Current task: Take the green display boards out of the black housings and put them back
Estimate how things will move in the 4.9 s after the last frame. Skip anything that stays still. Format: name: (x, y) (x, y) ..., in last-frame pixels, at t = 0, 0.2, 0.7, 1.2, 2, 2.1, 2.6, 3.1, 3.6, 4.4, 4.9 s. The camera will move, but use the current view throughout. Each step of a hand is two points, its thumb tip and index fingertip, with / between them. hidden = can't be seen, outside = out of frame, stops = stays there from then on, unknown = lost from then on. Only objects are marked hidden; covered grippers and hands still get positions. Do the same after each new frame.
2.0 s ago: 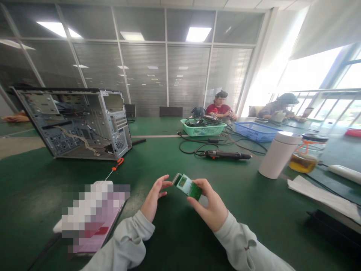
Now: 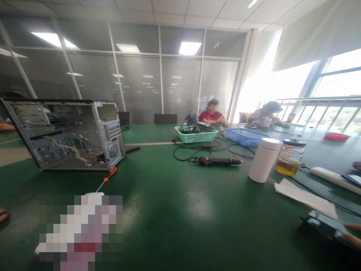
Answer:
green display circuit board: hidden hidden hidden (251, 198) (179, 204) (178, 201) (179, 201) (179, 201) (180, 201) (181, 207) (180, 213)
black plastic housing: (326, 238) (326, 238) (289, 221) (251, 203) (180, 204) (180, 202) (184, 205) (183, 205) (183, 204) (182, 221) (183, 229)

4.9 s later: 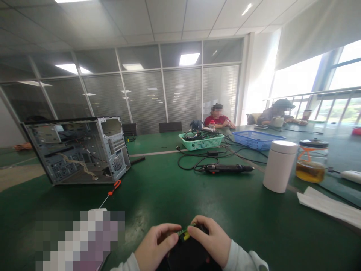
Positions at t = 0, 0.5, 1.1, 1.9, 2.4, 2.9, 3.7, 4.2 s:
green display circuit board: (184, 234) (165, 217) (158, 214) (157, 212) (160, 213) (162, 210) (176, 238) (186, 218)
black plastic housing: (188, 254) (188, 251) (193, 215) (187, 214) (237, 226) (329, 249) stops
left hand: (180, 234)/(182, 230) (160, 210)/(166, 222) (153, 213)/(168, 215) (154, 213)/(167, 215) (155, 213)/(168, 215) (159, 213)/(173, 212) (178, 250)/(182, 226) (174, 244)/(169, 203)
right hand: (187, 227)/(191, 234) (186, 228)/(189, 227) (198, 211)/(181, 231) (194, 226)/(194, 209) unknown

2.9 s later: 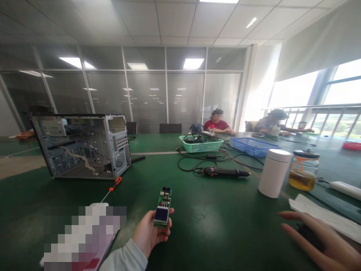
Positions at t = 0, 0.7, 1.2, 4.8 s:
green display circuit board: (164, 207) (178, 232) (187, 215) hidden
left hand: (161, 209)/(174, 209) (180, 243)/(184, 222) (176, 238)/(173, 200) (171, 228)/(178, 229)

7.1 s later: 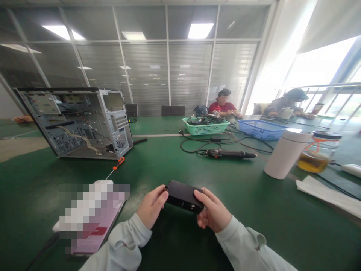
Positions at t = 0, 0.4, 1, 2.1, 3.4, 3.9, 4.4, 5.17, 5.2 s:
black plastic housing: (185, 196) (187, 200) (187, 200) (190, 201) (189, 209) stops
left hand: (167, 190)/(172, 191) (170, 191)/(174, 200) (173, 195)/(177, 191) (177, 203)/(176, 197) (175, 196)/(174, 195) (175, 195)/(174, 195) stops
right hand: (191, 189)/(194, 196) (197, 190)/(195, 206) (193, 192)/(194, 187) (192, 199)/(194, 187) (189, 199)/(193, 189) stops

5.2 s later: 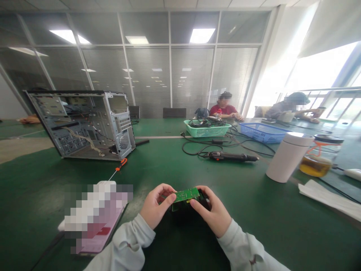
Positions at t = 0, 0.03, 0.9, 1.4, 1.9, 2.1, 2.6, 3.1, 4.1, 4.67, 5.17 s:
green display circuit board: (186, 196) (186, 196) (181, 196) (172, 188) (166, 188) (165, 188) (164, 187) (164, 187) (165, 188) stops
black plastic housing: (191, 209) (191, 209) (191, 210) (189, 209) (193, 198) (191, 200) (191, 201) (190, 200) (195, 194) (216, 181) (354, 236)
left hand: (176, 195)/(175, 195) (176, 195)/(175, 195) (174, 193)/(175, 194) (164, 184)/(169, 186) (162, 184)/(170, 187) (159, 181)/(171, 186) (158, 181)/(172, 185) (159, 181)/(171, 185) (160, 181)/(172, 186) (160, 181)/(171, 188) (161, 180)/(171, 190)
right hand: (191, 200)/(194, 191) (191, 200)/(194, 191) (191, 202)/(194, 191) (190, 203)/(192, 192) (193, 199)/(200, 189) (192, 203)/(197, 192) (197, 210)/(196, 197) (199, 209)/(194, 195) (200, 188)/(197, 195) (223, 177)/(211, 192) unknown

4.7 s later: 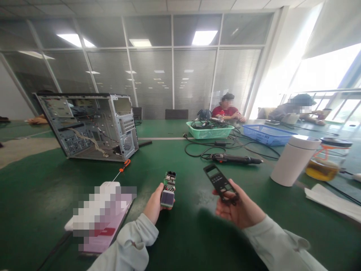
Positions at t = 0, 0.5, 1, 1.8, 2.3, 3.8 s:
green display circuit board: (169, 190) (170, 190) (171, 191) (187, 212) (191, 203) (194, 214)
black plastic housing: (221, 184) outside stops
left hand: (163, 183)/(175, 190) (165, 182)/(174, 192) (167, 182)/(176, 192) (182, 195)/(190, 216) (182, 196)/(185, 200) (188, 204)/(186, 196)

